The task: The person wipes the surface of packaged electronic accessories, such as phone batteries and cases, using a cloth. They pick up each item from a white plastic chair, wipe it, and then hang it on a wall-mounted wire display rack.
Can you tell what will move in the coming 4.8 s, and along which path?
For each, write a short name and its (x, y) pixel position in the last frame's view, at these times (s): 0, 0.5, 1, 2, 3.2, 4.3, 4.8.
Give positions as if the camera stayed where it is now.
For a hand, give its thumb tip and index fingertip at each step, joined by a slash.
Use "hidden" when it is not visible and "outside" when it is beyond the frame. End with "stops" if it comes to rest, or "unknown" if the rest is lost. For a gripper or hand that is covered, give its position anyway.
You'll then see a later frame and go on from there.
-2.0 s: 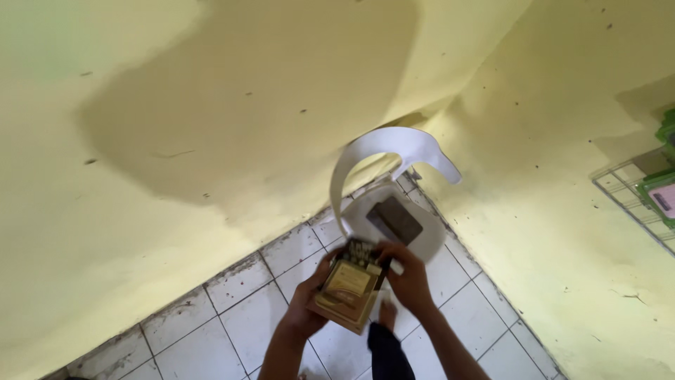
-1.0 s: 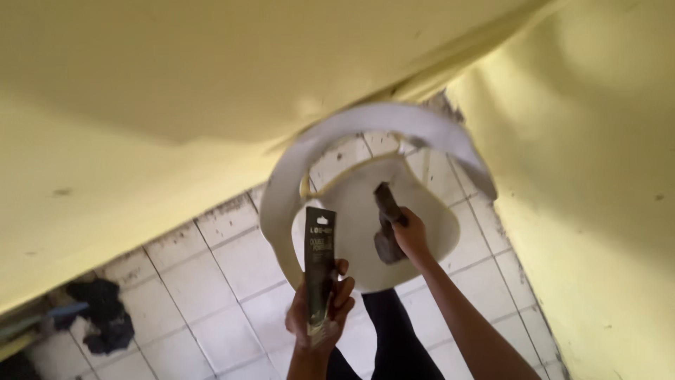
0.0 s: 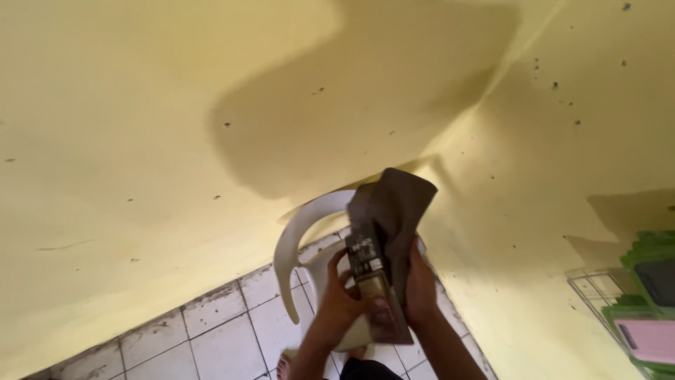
black Log-On battery package: (377, 285) (344, 324) (319, 334) outside outside hidden outside
dark brown cloth: (399, 216) (317, 260) (381, 270) hidden hidden hidden (298, 351)
left hand: (382, 299)/(350, 251) (341, 313)/(337, 276) (316, 331)/(315, 323) outside unknown
right hand: (422, 243)/(396, 237) (337, 287)/(332, 269) (370, 273)/(372, 264) outside unknown

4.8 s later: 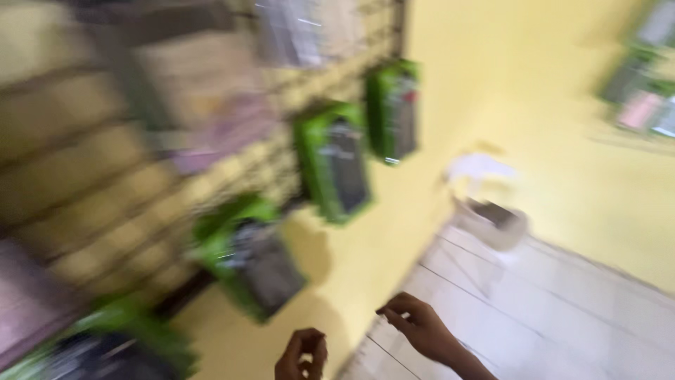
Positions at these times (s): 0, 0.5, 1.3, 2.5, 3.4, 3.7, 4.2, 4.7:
left hand: (322, 341)/(318, 338) (449, 330)/(448, 330) outside outside outside outside outside outside
right hand: (388, 312)/(382, 312) (568, 352)/(556, 352) outside outside outside outside outside outside

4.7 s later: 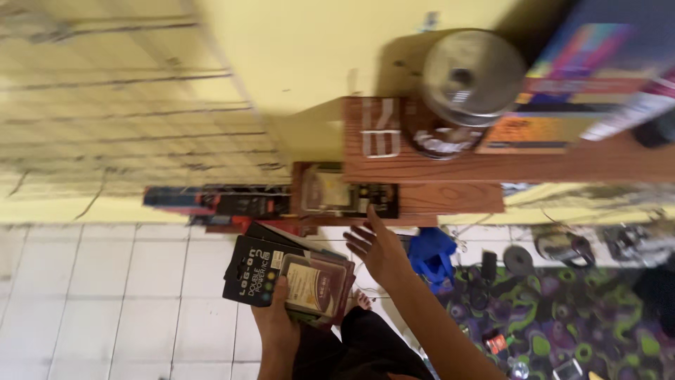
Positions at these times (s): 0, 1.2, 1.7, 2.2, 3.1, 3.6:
stack of black Log-On battery packages: (290, 279) outside outside outside outside outside
left hand: (284, 281)/(277, 268) outside outside outside outside outside
right hand: (375, 214)/(364, 224) outside outside outside outside outside

